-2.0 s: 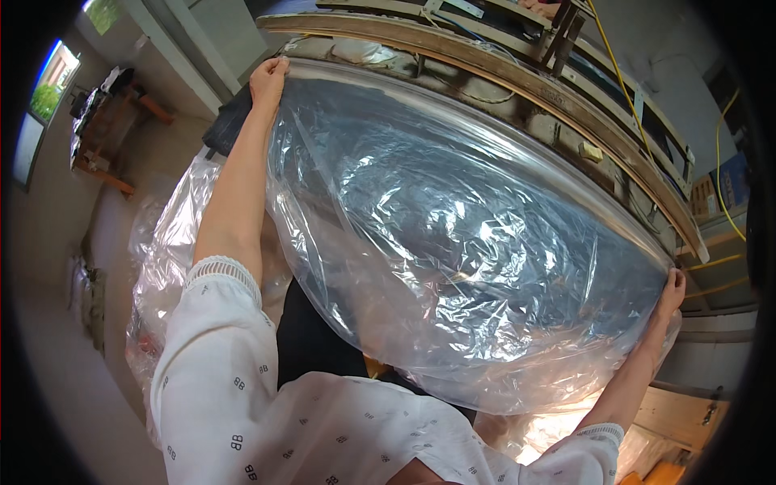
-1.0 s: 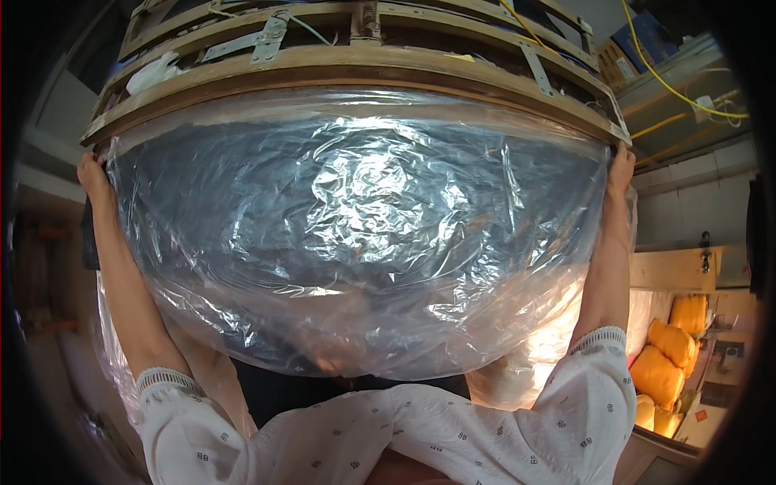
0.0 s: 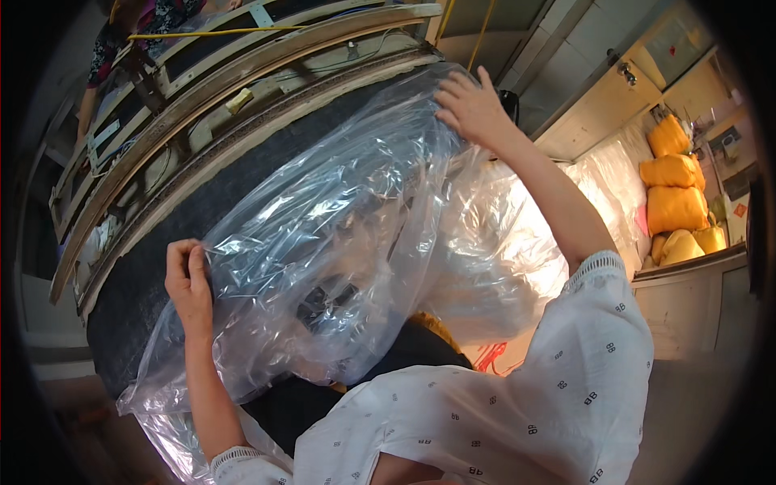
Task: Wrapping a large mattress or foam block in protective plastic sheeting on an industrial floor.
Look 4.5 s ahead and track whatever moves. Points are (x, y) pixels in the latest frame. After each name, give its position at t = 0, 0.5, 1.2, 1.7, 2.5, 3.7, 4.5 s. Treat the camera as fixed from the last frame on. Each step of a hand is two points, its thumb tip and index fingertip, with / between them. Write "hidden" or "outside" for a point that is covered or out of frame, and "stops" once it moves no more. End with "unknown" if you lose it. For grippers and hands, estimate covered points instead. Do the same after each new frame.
clear plastic sheet: (327, 242) (333, 238) (312, 242) (299, 260) (294, 302) (236, 253) (268, 280)
left hand: (204, 254)/(200, 256) (180, 340)/(172, 346) (179, 332)/(174, 336) (167, 393)/(162, 397) (196, 431)/(200, 432) (100, 266)/(102, 277) (203, 365)/(190, 360)
right hand: (442, 117)/(439, 97) (444, 137)/(459, 116) (370, 90)/(367, 97) (361, 96)/(363, 93) (310, 134)/(313, 128) (355, 64)/(371, 64) (412, 52)/(406, 61)

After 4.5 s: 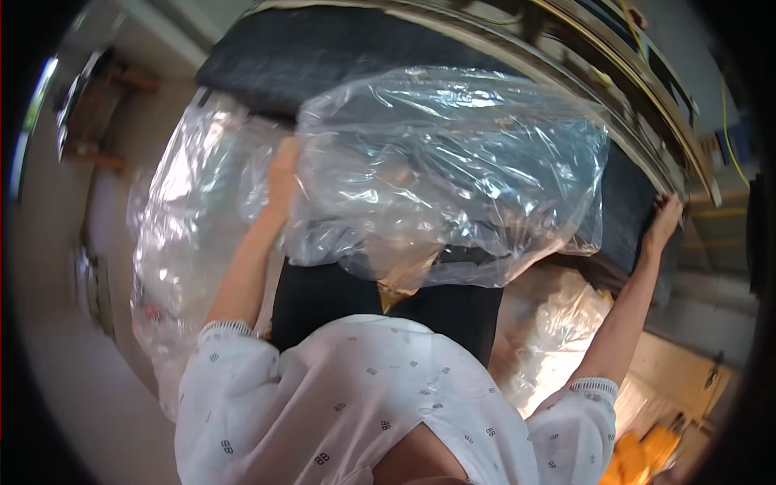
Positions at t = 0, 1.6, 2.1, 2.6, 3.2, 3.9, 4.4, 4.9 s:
clear plastic sheet: (443, 176) (332, 217) (245, 273) (258, 287) (231, 292) (198, 297) (229, 256) (229, 256)
left hand: (309, 154)/(304, 138) (289, 184)/(275, 166) (147, 336)/(139, 316) (117, 299)/(114, 292) (245, 276)/(247, 259) (180, 273)/(188, 260) (223, 335)/(226, 330) (207, 291)/(209, 295)
right hand: (679, 203)/(669, 199) (656, 205)/(658, 200) unknown

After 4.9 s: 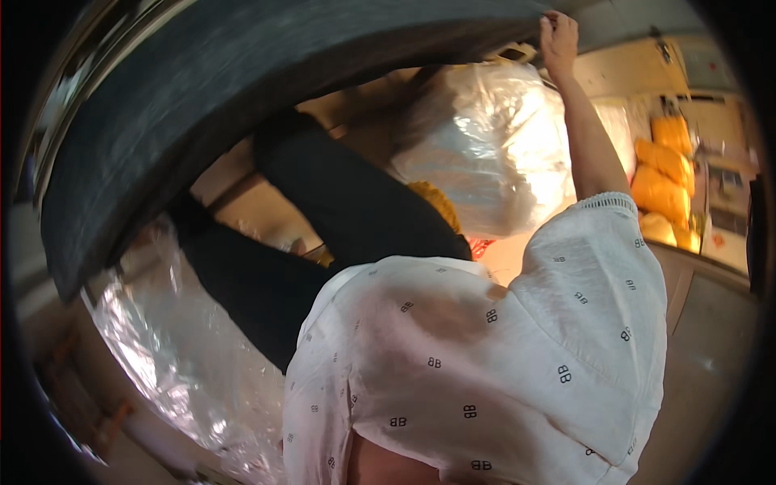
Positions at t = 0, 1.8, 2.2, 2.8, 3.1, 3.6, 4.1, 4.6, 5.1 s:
clear plastic sheet: (485, 145) (524, 83) (346, 93) (309, 100) (287, 120) (273, 112) (264, 127) (266, 127) (241, 103)
left hand: (251, 395)/(255, 395) (367, 129)/(358, 123) unknown

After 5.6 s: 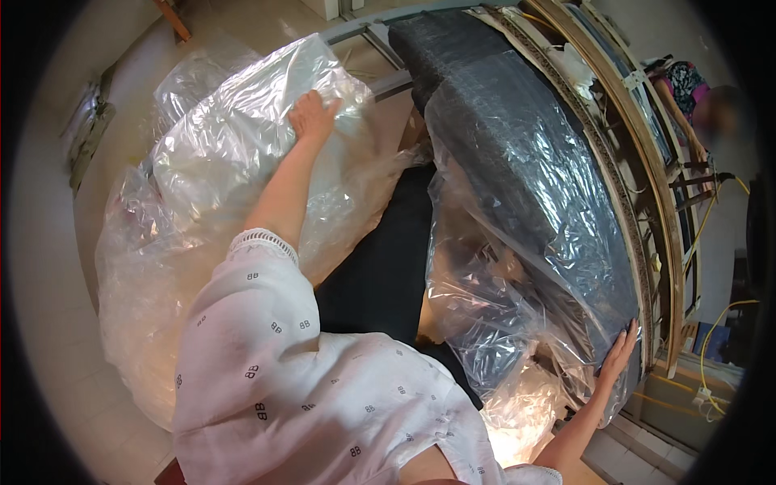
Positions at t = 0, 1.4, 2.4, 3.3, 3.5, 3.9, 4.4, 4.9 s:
clear plastic sheet: (527, 230) (557, 239) stops
clear plastic sheet: (255, 133) (226, 170) (532, 376) (610, 455) (593, 457) (568, 402) (566, 331) (504, 287)
left hand: (334, 100)/(320, 101) (282, 153)/(292, 128) (589, 330)/(587, 329) (631, 365)/(624, 360) (623, 388)/(625, 385) (425, 163)/(445, 167) (524, 219)/(561, 181) (511, 114)/(522, 103)
right hand: (624, 333)/(633, 320) (425, 304)/(384, 287) outside (618, 449)/(631, 442) (608, 392)/(624, 380) (615, 418)/(615, 415) (627, 380)/(619, 392) (614, 377)/(608, 388)

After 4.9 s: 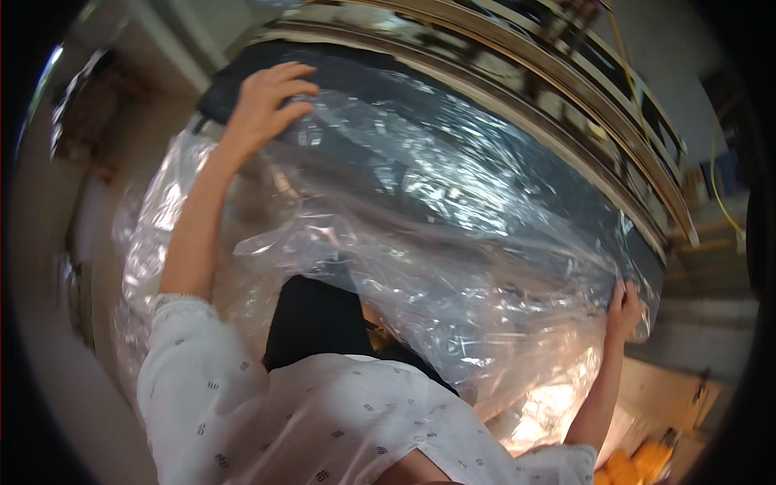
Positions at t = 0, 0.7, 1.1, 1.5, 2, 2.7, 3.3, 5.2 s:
clear plastic sheet: (436, 255) (436, 234) (411, 224) (408, 231) (463, 280) (498, 266) (494, 248) (465, 226)
left hand: (305, 106)/(309, 89) (295, 51)/(295, 51) (282, 57)/(277, 59) (277, 58)/(272, 56) (261, 54)/(260, 51) (221, 56)/(216, 57) (198, 62)/(193, 67) (255, 24)/(250, 27)
right hand: (620, 281)/(621, 295) (622, 276)/(621, 287) (624, 299)/(623, 290) (615, 359)/(620, 350) (604, 375)/(600, 375) (669, 297)/(663, 295) (678, 288)/(665, 296) (651, 223)/(653, 227)

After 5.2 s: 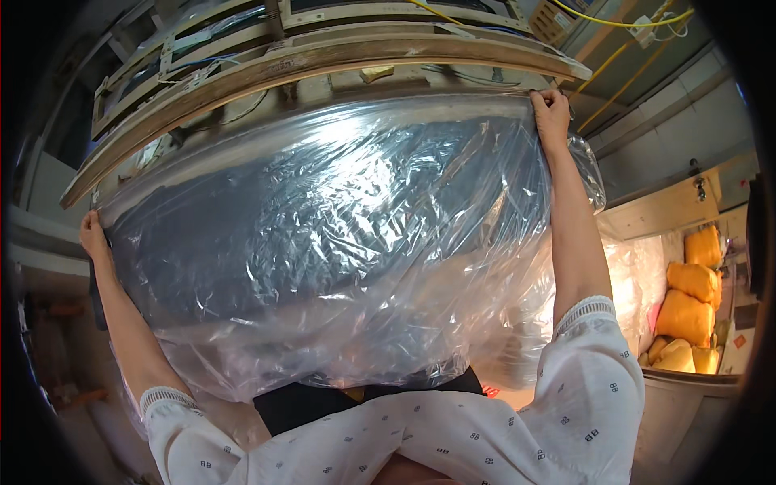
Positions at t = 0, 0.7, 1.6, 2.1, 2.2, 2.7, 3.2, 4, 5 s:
clear plastic sheet: (358, 206) (358, 206) (414, 283) (366, 319) (388, 334) (459, 320) (429, 270) (304, 272) (303, 253)
clear plastic sheet: (339, 255) (345, 247) (456, 348) (414, 364) (388, 350) (478, 347) (428, 296) (293, 325) (287, 314)
left hand: (92, 209)/(92, 212) (78, 224)/(88, 224) (494, 223)/(487, 200) unknown
right hand: (534, 94)/(540, 96) (559, 89)/(555, 95) (567, 237)/(570, 235) (511, 269)/(524, 259) (500, 286)/(509, 278) (645, 315)/(644, 316) (560, 169)/(569, 146) (391, 110)/(388, 97) (476, 206)/(454, 186)

